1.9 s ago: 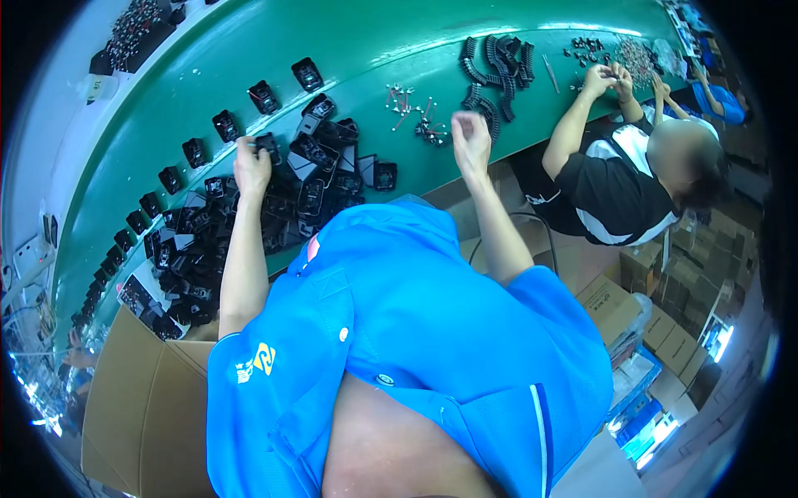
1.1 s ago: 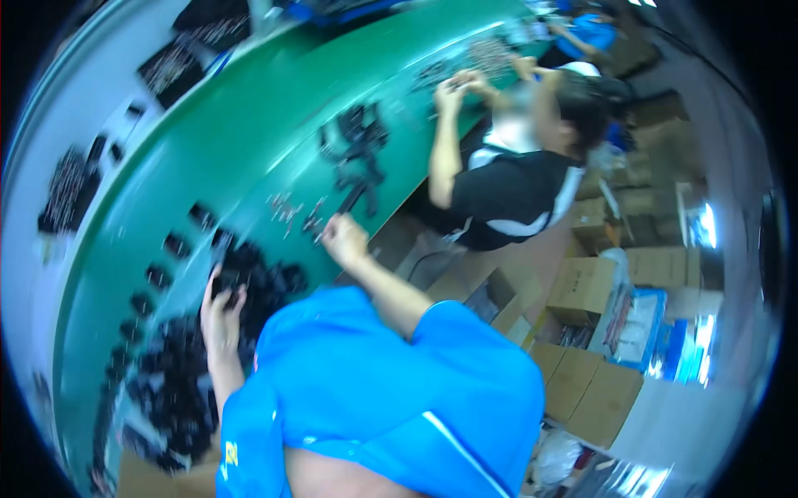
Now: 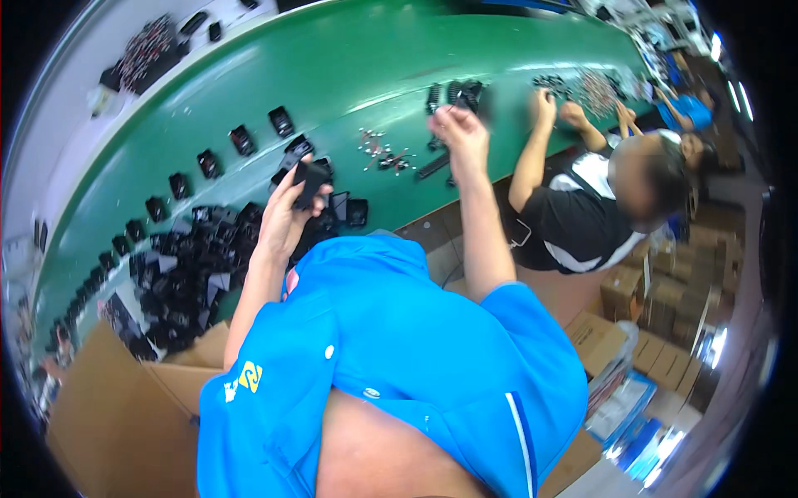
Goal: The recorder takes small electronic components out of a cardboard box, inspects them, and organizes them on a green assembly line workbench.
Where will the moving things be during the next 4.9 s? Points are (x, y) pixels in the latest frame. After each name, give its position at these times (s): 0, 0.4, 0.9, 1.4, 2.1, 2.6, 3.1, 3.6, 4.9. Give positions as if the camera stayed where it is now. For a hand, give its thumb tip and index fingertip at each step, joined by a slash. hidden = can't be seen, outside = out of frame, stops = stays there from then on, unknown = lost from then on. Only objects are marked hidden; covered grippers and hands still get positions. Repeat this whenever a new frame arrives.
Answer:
black plastic housing: (308, 186) (301, 172) (296, 170) (277, 178) (296, 183) (317, 184) (292, 159) (303, 101) (300, 107)
black plastic housing: (298, 149) (298, 149) (298, 149) (298, 149) (298, 149) (298, 149) (298, 149) (298, 149) (317, 149)
small black component with wires: (389, 164) (351, 155) (323, 188) (299, 219) (302, 186) hidden hidden hidden hidden
left hand: (298, 184)/(305, 159) (288, 163)/(301, 136) (281, 167)/(292, 146) (263, 173)/(276, 153) (280, 179)/(287, 155) (325, 202)/(308, 163) (292, 178)/(296, 153) (269, 151)/(265, 146) (307, 144)/(310, 139)
right hand: (440, 116)/(443, 110) (359, 160)/(359, 150) (316, 215)/(311, 208) (311, 223)/(306, 219) (307, 193)/(309, 186) (329, 192)/(329, 183) (309, 186)/(311, 165) (313, 117)/(309, 106) (414, 175)/(409, 163)

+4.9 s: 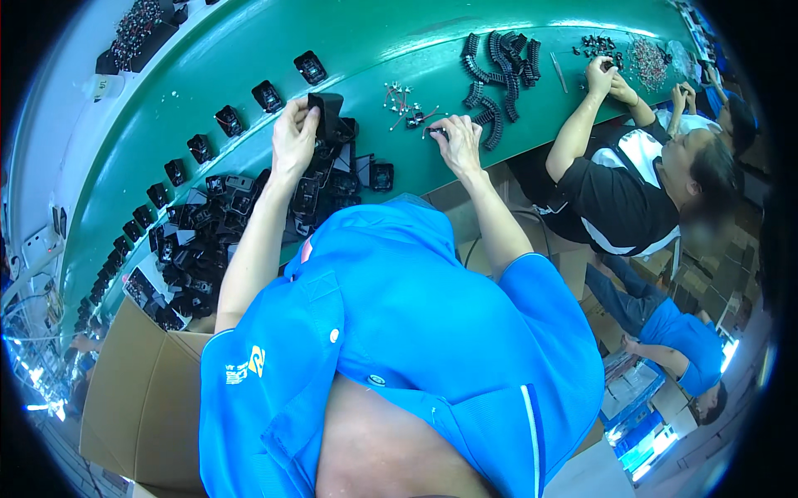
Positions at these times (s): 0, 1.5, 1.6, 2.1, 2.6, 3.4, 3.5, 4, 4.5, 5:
black plastic housing: (324, 115) (352, 135) (354, 135) (381, 133) (352, 115) (342, 52) stops
black plastic housing: (345, 129) (345, 129) (345, 129) (345, 129) (345, 129) (345, 129) (327, 90) (347, 106) (363, 131) (383, 131)
small black component with wires: (435, 132) (355, 155) (356, 152) hidden hidden hidden hidden hidden hidden hidden
small black component with wires: hidden hidden hidden hidden hidden hidden (429, 129) (433, 138) (419, 117) (376, 145)
left hand: (311, 110)/(315, 104) (335, 134)/(344, 107) (337, 135)/(345, 107) (373, 156)/(356, 116) (337, 129)/(344, 112) (325, 98)/(318, 94) (323, 100)/(315, 95) (333, 102)/(346, 85) (348, 120)/(356, 98) (360, 125)/(366, 103)
right hand: (439, 136)/(433, 124) (365, 157)/(368, 150) (366, 155)/(369, 150) (377, 150)/(380, 143) (353, 142)/(355, 124) (363, 54)/(360, 41) (399, 57)/(403, 49) (437, 137)/(435, 131) (419, 128)/(422, 120) (382, 141)/(387, 135)

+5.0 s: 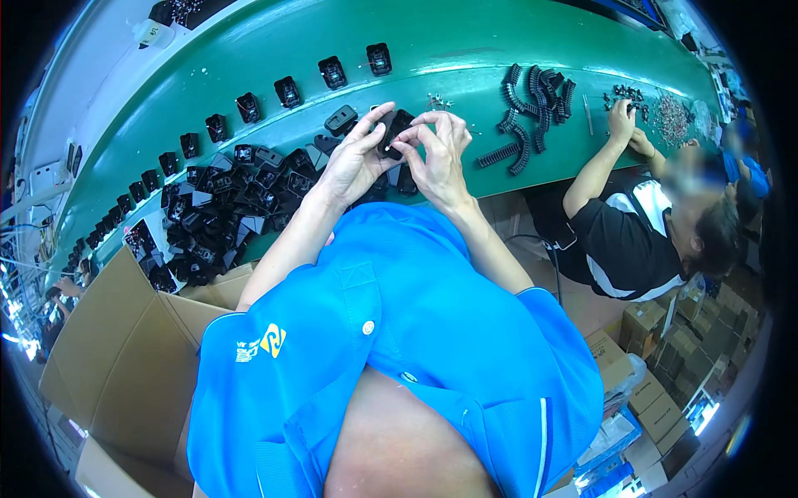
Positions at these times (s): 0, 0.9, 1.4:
black plastic housing: (397, 132) (411, 109) (425, 50)
left hand: (379, 127)/(390, 108) (401, 128)/(403, 113) (347, 117)/(335, 101)
right hand: (398, 147)/(404, 142) (406, 143)/(413, 130) (429, 67)/(428, 53)

